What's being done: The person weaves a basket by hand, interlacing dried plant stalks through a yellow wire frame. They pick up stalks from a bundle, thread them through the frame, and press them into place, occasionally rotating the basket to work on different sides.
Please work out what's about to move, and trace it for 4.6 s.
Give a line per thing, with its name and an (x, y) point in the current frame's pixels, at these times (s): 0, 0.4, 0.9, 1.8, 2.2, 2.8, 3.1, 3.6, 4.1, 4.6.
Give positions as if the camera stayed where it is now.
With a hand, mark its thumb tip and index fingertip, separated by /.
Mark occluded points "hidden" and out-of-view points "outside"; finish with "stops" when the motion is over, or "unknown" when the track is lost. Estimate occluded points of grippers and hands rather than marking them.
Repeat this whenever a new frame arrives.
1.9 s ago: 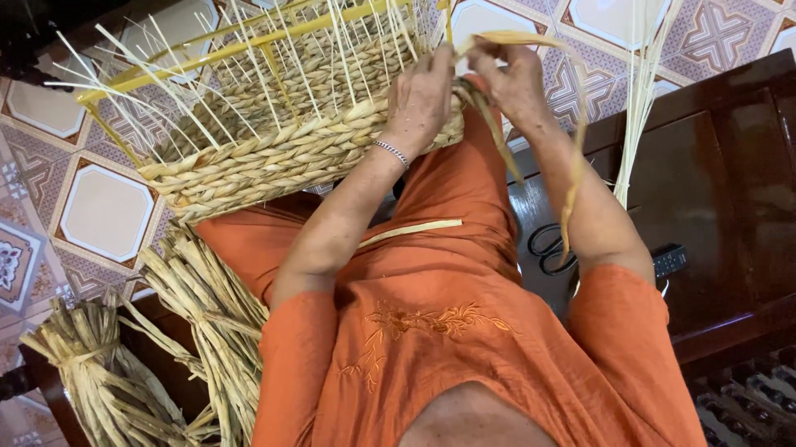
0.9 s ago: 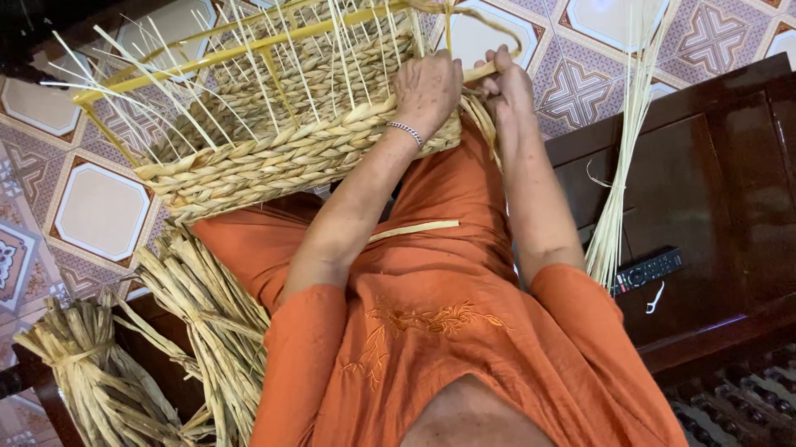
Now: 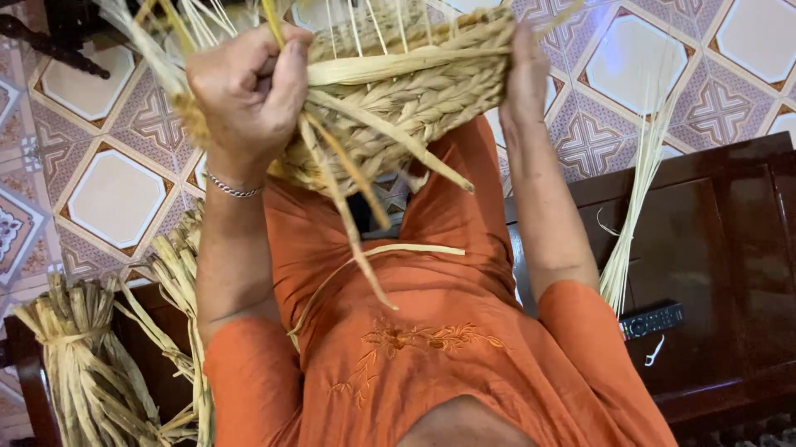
woven basket with yellow wire frame: (361, 68) (383, 93) (380, 128) (390, 127) (383, 125) (386, 122) (393, 121) (388, 117) (383, 117) (389, 113)
long dried plant stalk: (448, 55) (490, 113) (440, 167) hidden hidden hidden hidden hidden hidden hidden
left hand: (298, 39)/(304, 49) (262, 109)/(272, 112) (292, 139)/(297, 143) (322, 163)/(311, 158) (338, 169)/(330, 126) (336, 167)/(329, 153) (340, 158)/(329, 151) (333, 134)/(336, 128) (364, 182)/(355, 166) (356, 158)/(353, 144)
right hand: (517, 28)/(492, 27) (556, 89)/(527, 100) (429, 214)/(442, 213) (351, 165)/(351, 157) (367, 149)/(356, 141) (381, 158)/(383, 161) (367, 157)/(384, 149) (372, 195)/(376, 168) (358, 149)/(370, 134) (401, 149)/(409, 146)

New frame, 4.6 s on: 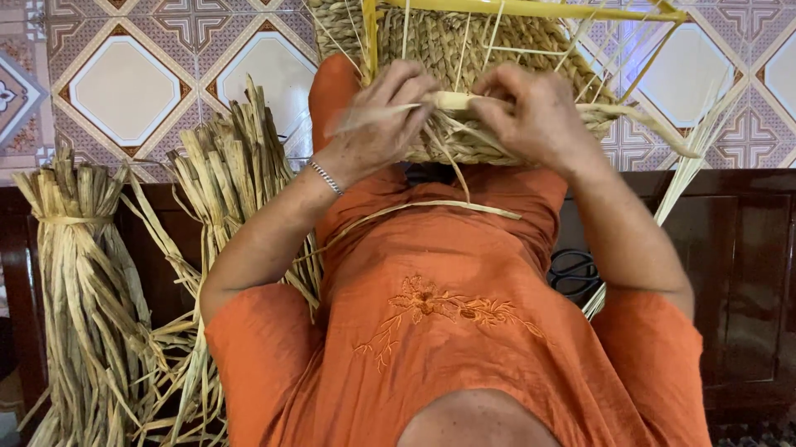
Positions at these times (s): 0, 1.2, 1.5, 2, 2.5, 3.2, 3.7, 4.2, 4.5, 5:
woven basket with yellow wire frame: (479, 65) (488, 64) (486, 68) (481, 65) (481, 61) (491, 68) (466, 76) (458, 87) (452, 82) (458, 79)
left hand: (430, 104)/(432, 88) (433, 109)/(464, 81) (453, 109)/(462, 97) (446, 94)/(439, 92) (462, 96)/(446, 91) (456, 107)/(445, 107) (453, 73)/(473, 55) (279, 132)/(275, 127) (238, 173)/(230, 170) (245, 203)/(228, 213)
right hand: (476, 107)/(483, 106) (466, 99)/(484, 90) (494, 87)/(513, 102) (513, 84)/(501, 111) (500, 100)/(506, 97) (476, 103)/(504, 96) (490, 116)/(499, 109) (472, 128)/(472, 107) (473, 126)/(469, 105) (474, 122)/(475, 98)

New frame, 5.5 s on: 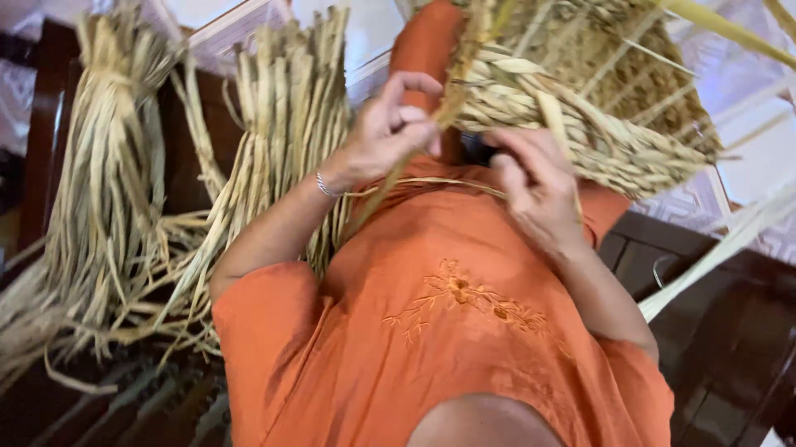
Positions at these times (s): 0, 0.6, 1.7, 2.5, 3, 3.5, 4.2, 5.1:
woven basket with yellow wire frame: (597, 81) (622, 70) (616, 72) (616, 73) (612, 73) (609, 72) (615, 73) (584, 77)
brownish dried plant stalk: (429, 130) (778, 257) (684, 184) (606, 186) (596, 185) (619, 166) (665, 67) (606, 42)
pale dried plant stalk: hidden hidden (631, 127) (661, 127) (707, 188) (671, 184) (704, 212) (596, 172)
left hand: (427, 126)/(432, 98) (559, 83)/(577, 53) (555, 63)/(587, 34) (573, 115)/(594, 88) (570, 95)/(570, 89) (585, 95)/(599, 88) (593, 89)/(601, 65) (561, 113)/(558, 118)
right hand: (508, 156)/(502, 137) outside (554, 156)/(594, 141) (684, 96)/(684, 105) (609, 124)/(631, 127) (602, 158)/(624, 138) (633, 113)/(632, 109) (601, 99)/(602, 72)

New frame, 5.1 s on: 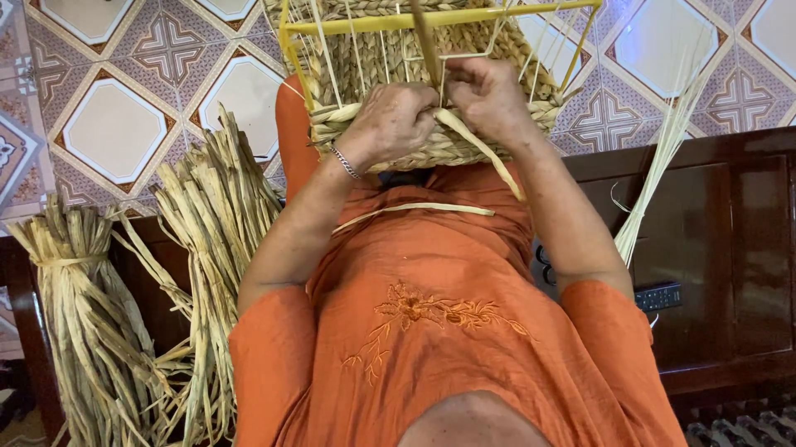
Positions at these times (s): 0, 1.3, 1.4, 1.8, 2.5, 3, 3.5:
woven basket with yellow wire frame: (423, 77) (417, 77) (415, 75) (413, 75) stops
brownish dried plant stalk: (425, 40) (299, 115) (366, 55) (417, 66) (521, 114) (549, 140) (562, 161)
pale dried plant stalk: (483, 147) (473, 159) (474, 153) (472, 154) (489, 179) (485, 191) (473, 179)
left hand: (424, 113)/(427, 117) (433, 106)/(431, 101) (438, 98)/(433, 102) (435, 89)/(433, 97) (440, 94)/(434, 102) (436, 92)/(422, 87) (446, 90)/(428, 83)
right hand: (454, 84)/(442, 62) (455, 96)/(453, 80) (462, 89)/(459, 85) (489, 123)/(489, 125) (542, 112)/(527, 112) (617, 132)/(566, 138) (460, 194)/(467, 159)

